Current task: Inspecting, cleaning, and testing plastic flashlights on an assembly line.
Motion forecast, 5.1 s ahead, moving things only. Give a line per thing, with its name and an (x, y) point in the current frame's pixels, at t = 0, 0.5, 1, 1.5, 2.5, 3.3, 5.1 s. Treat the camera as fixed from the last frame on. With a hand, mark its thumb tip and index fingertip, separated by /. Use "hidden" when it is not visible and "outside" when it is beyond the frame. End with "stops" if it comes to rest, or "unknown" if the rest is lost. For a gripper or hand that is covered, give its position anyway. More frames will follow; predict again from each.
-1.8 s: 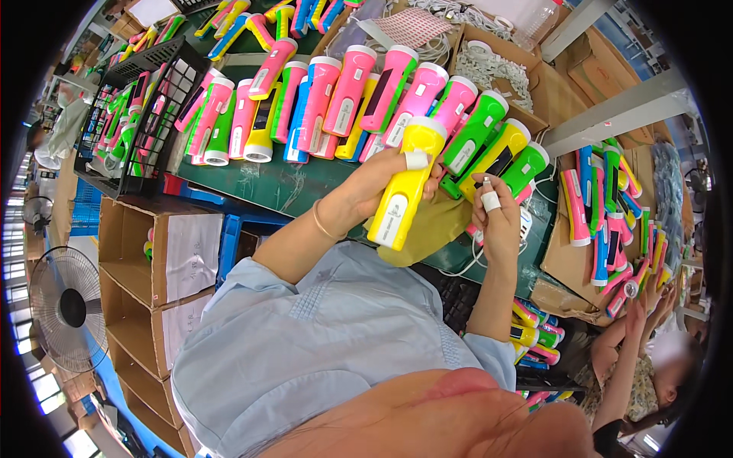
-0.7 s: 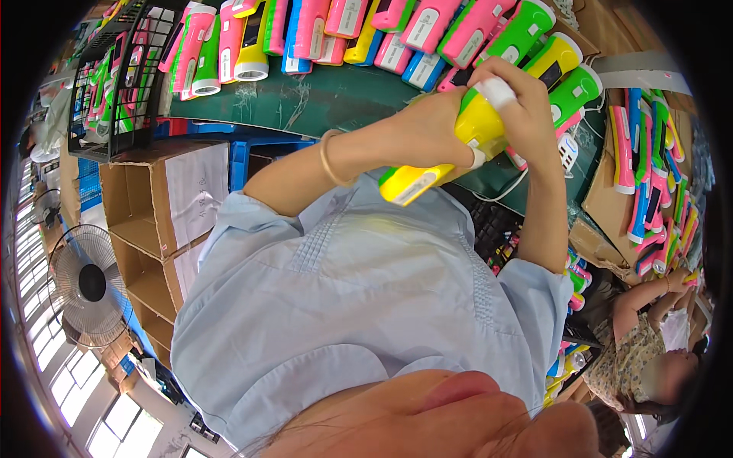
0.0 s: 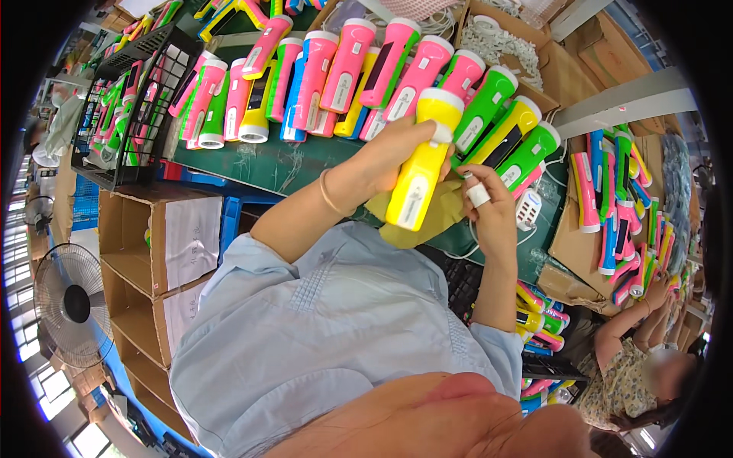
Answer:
yellow and green flashlight: (423, 160) (428, 104) (428, 116) (425, 111) (431, 154) (442, 134) (607, 181)
white charging cable: (467, 254) (466, 253) (492, 202) (493, 231) (466, 251) (464, 252) (491, 242)
left hand: (447, 134)/(450, 133) (448, 71)/(448, 70) (412, 52)/(451, 75) (385, 77)/(448, 82) (450, 170)/(442, 110) (453, 165)/(433, 107) (267, 13)/(267, 13)
right hand: (470, 180)/(461, 171) (470, 147)/(471, 138) (416, 221)/(416, 197) (409, 165)/(441, 147) (485, 173)/(468, 180) (459, 147)/(462, 158) (627, 198)/(629, 185)

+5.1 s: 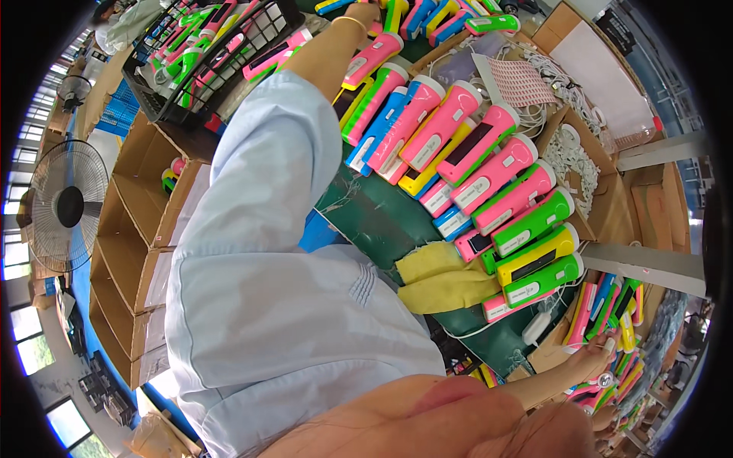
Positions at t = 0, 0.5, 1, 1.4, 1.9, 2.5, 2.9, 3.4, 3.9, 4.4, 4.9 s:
pink and yellow flashlight: hidden (486, 140) (496, 293) (461, 246) (491, 214) (486, 217) (468, 222) (490, 216) (475, 228) (480, 235) (486, 220)
white charging cable: (481, 329) (464, 345) (466, 344) (462, 342) (463, 341) (461, 345) (498, 334) (490, 335) (463, 344) (464, 347) (456, 343)
left hand: (379, 20)/(379, 20) (435, 113)/(454, 148) (475, 248)/(481, 274) (492, 229)/(502, 244) (509, 217)/(515, 204) (513, 186)/(523, 193) (474, 138)/(518, 171) (489, 167)/(522, 197) (499, 233)/(505, 210) (485, 265)/(489, 216) (484, 250)/(484, 184)
right hand: (613, 340)/(619, 329) (545, 271)/(566, 244) (549, 292)/(548, 271) (504, 270)/(505, 256) (525, 278)/(517, 257) (500, 252)/(506, 241) (423, 298)/(437, 284) (459, 250)/(490, 238) (508, 275)/(492, 273) (506, 259)/(497, 264) (500, 243)/(498, 245)

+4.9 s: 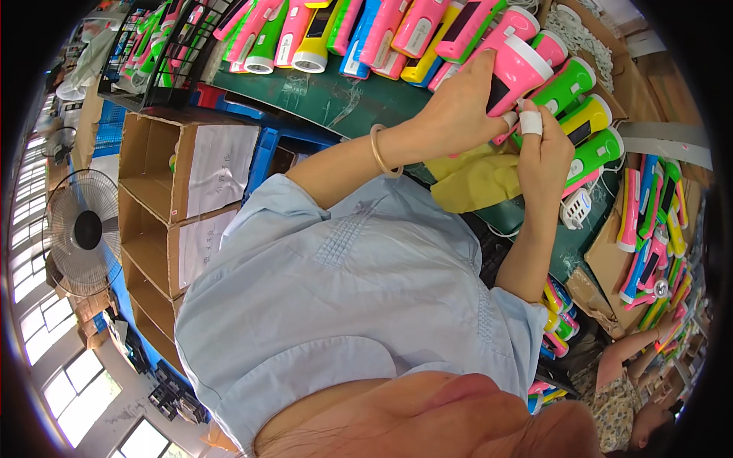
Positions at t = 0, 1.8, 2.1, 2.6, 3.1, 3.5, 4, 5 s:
green and yellow flashlight: hidden (505, 134) (512, 182) (484, 126) (492, 49) (499, 92) (448, 71) (481, 103)
white charging cable: (506, 235) (515, 232) (514, 233) (503, 238) (515, 234) (508, 236) (541, 217) (514, 235)
left hand: (509, 124)/(487, 56) (475, 119)/(489, 146) (484, 165)/(504, 158) (507, 88)/(522, 118) (527, 47)/outside (520, 59)/(526, 68) outside/(494, 15) (512, 114)/(507, 77)
right hand: (524, 110)/(523, 117) (551, 128)/(571, 100) (565, 155)/(557, 146) (523, 152)/(520, 140) (572, 145)/(570, 125) (523, 120)/(527, 108) (450, 207)/(444, 193) (536, 145)/(522, 144)

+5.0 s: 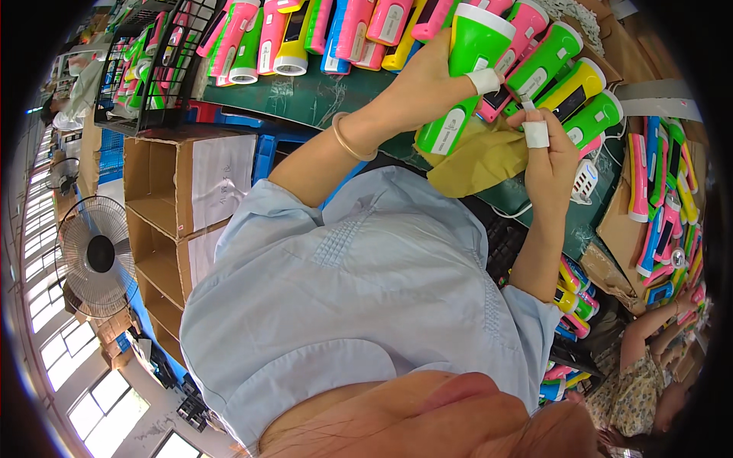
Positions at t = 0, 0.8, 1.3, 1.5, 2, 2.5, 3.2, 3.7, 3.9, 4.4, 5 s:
green and yellow flashlight: (464, 80) (479, 84) (478, 88) (479, 87) (441, 52) (475, 73) (466, 72) (649, 156) (684, 222) hidden hidden
blue and yellow flashlight: hidden hidden hidden hidden hidden hidden hidden hidden hidden outside (491, 151)
white charging cable: (517, 214) (509, 217) (507, 218) (505, 216) (519, 213) (555, 174) (556, 174) (527, 208) (538, 224) (533, 213) (528, 224)
left hand: (498, 86)/(488, 49) (499, 113)/(473, 50) (496, 115)/(475, 59) (503, 111)/(477, 57) (463, 23)/(459, 21) outside/(491, 2) outside/(480, 22) outside outside outside (459, 103)/(486, 128)
right hand: (528, 116)/(514, 117) (511, 83)/(516, 100) (509, 88)/(509, 93) (508, 89)/(508, 94) (571, 121)/(565, 94) (482, 91)/(471, 79) (477, 88)/(476, 72) (656, 163)/(640, 144) (682, 217)/(677, 217) (648, 185)/(642, 164) (537, 115)/(533, 106)

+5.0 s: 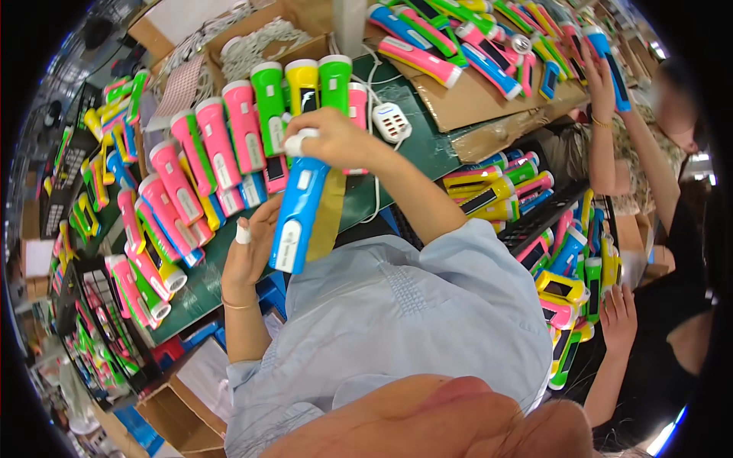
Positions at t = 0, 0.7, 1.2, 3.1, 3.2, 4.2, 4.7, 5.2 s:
blue and yellow flashlight: (299, 206) (303, 223) (298, 201) (229, 180) (229, 182) (223, 185) (237, 188) (245, 182)
white charging cable: (376, 206) (376, 207) (374, 201) (340, 226) (340, 226) (346, 177) (349, 216) (337, 213)
left hand: (242, 217)/(289, 194) (311, 211)/(318, 199) (297, 178)/(304, 172) (184, 165)/(210, 150) (187, 163)/(211, 149) (166, 187)/(214, 154) (243, 164)/(225, 157) (269, 179)/(237, 154)
right hand: (288, 154)/(289, 147) (280, 187)/(279, 177) (285, 142)/(278, 133) (272, 174)/(248, 173) (271, 172)/(248, 172) (252, 203)/(261, 181) (279, 153)/(282, 166) (259, 158)/(261, 165)

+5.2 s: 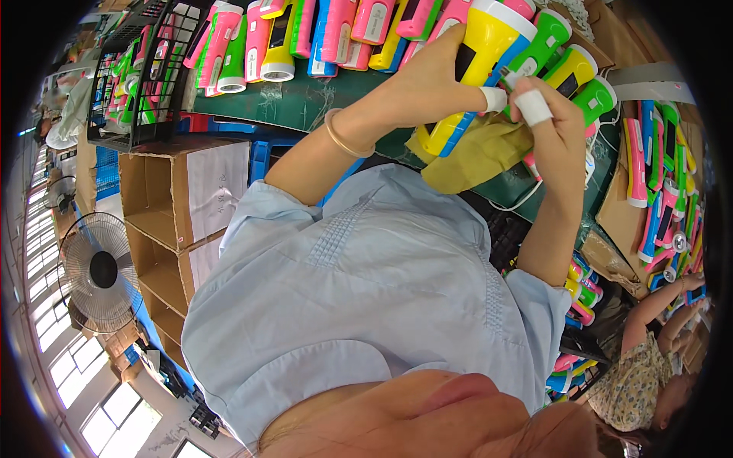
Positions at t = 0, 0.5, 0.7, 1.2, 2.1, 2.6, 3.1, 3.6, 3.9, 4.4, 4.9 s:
blue and yellow flashlight: (474, 78) (473, 81) (469, 79) (477, 76) (487, 80) (417, 26) (463, 74) (506, 78) (486, 95) (638, 159) hidden
white charging cable: (521, 202) (520, 203) (520, 203) (519, 205) (519, 210) (515, 197) (501, 209) (536, 198) (543, 193) (530, 201) (533, 201)
left hand: (507, 108)/(488, 48) (496, 107)/(472, 54) (489, 105)/(464, 54) (495, 102)/(472, 44) (500, 105)/(479, 46) (459, 16)/(451, 13) outside/(483, 21) (411, 4)/(472, 19) (417, 4)/(483, 49) (415, 38)/(444, 38) (423, 90)/(432, 91)
right hand: (523, 87)/(506, 87) (510, 89)/(505, 96) (508, 85)/(509, 96) (515, 83)/(511, 94) (509, 88)/(512, 104) (567, 122)/(564, 82) (468, 106)/(486, 73) (477, 100)/(476, 93) (463, 107)/(453, 88) (625, 152)/(599, 127) (584, 133)/(575, 117)

